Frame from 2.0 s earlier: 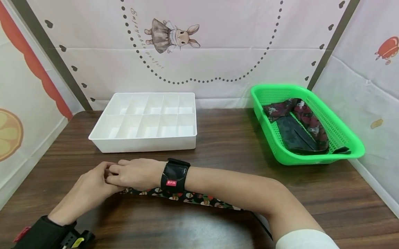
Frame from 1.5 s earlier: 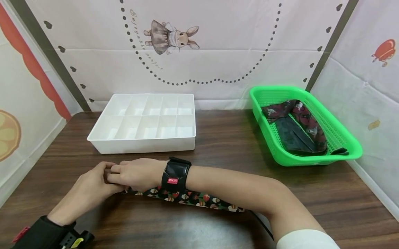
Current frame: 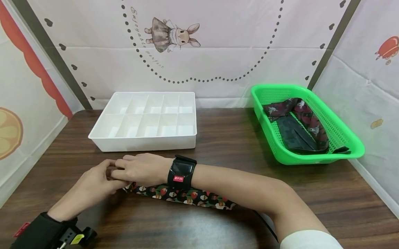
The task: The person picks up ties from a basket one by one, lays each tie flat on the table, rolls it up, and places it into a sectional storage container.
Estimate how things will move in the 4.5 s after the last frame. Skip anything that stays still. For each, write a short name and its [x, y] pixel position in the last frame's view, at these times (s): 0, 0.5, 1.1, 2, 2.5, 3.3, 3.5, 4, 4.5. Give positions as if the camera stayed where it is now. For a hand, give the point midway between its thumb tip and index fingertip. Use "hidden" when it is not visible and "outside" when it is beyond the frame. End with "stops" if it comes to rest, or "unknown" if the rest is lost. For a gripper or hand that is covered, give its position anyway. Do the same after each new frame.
black tie with colorful print: [170, 194] [169, 192] [166, 191] [166, 192] [163, 191] [162, 191] [160, 191] [158, 191] [153, 188]
left hand: [116, 171] [119, 170] [119, 170] [124, 174] [124, 174] [125, 172] [126, 171] [125, 169] [128, 172]
right hand: [116, 178] [120, 179] [119, 177] [122, 180] [123, 177] [126, 178] [127, 179] [127, 176] [123, 173]

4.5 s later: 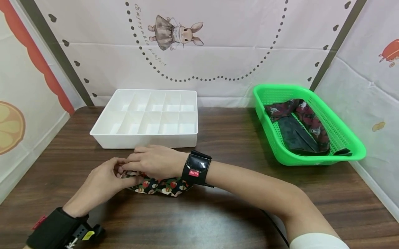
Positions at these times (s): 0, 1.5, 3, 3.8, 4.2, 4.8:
black tie with colorful print: [153, 185] [149, 182] [147, 179] stops
right hand: [125, 170] [133, 169] [135, 167] [135, 167] [138, 166] [138, 168]

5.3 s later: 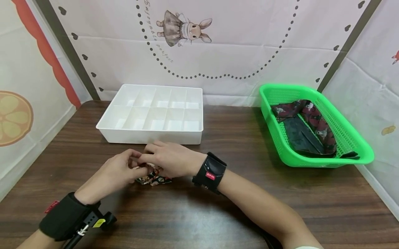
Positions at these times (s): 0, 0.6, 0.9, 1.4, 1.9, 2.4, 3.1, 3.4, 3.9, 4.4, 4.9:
black tie with colorful print: [151, 176] [151, 171] [154, 172] [158, 167] [162, 166] [161, 168] [150, 150] [133, 124] [117, 107] [119, 112] [121, 114]
left hand: [140, 162] [147, 169] [146, 167] [151, 167] [156, 167] [155, 167] [144, 148] [125, 123] [109, 110] [112, 113] [110, 117]
right hand: [142, 166] [146, 172] [149, 171] [151, 167] [154, 165] [154, 167] [147, 150] [156, 135] [155, 128] stops

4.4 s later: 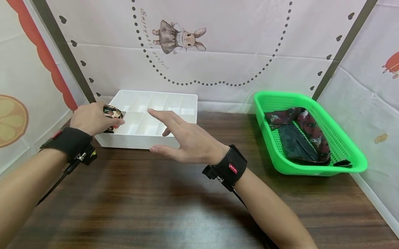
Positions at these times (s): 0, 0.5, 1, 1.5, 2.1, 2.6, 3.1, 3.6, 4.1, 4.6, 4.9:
black tie with colorful print: [113, 116] [114, 118] [115, 121] [116, 122] [118, 122] [118, 117] [106, 122] stops
maroon patterned tie: [305, 120] [305, 120] [305, 120] [305, 120] [305, 120] [305, 120] [305, 120] [305, 120] [305, 120] [305, 120] [276, 117]
left hand: [107, 117] [104, 121] [105, 123] [106, 123] [110, 122] [110, 122] [149, 100] [181, 113] [204, 146] [212, 186] [212, 191]
right hand: [143, 130] [144, 132] [144, 132] [144, 132] [145, 133] [150, 132] [161, 127] [189, 119] [245, 100] [267, 113] [278, 112]

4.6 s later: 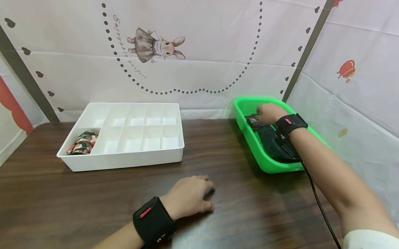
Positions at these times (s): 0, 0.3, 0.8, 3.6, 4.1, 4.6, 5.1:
maroon patterned tie: [254, 121] [255, 120] [257, 120] [204, 107] [170, 164] [161, 196] [154, 189]
left hand: [206, 197] [206, 201] [206, 201] [161, 132] [111, 169] [97, 188] [77, 182]
right hand: [247, 117] [256, 115] [258, 116] [284, 13] [249, 137] [215, 182] [204, 175]

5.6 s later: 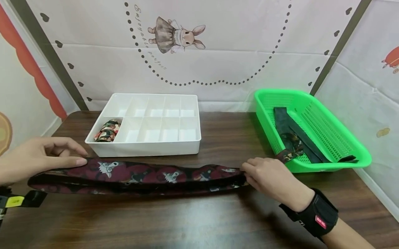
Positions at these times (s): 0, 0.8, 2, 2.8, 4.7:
maroon patterned tie: [159, 176] [180, 151] [160, 175] [157, 179] [157, 177]
left hand: [78, 155] [70, 166] [52, 155] [41, 172] unknown
right hand: [236, 173] [288, 140] [260, 168] [251, 178] [267, 179]

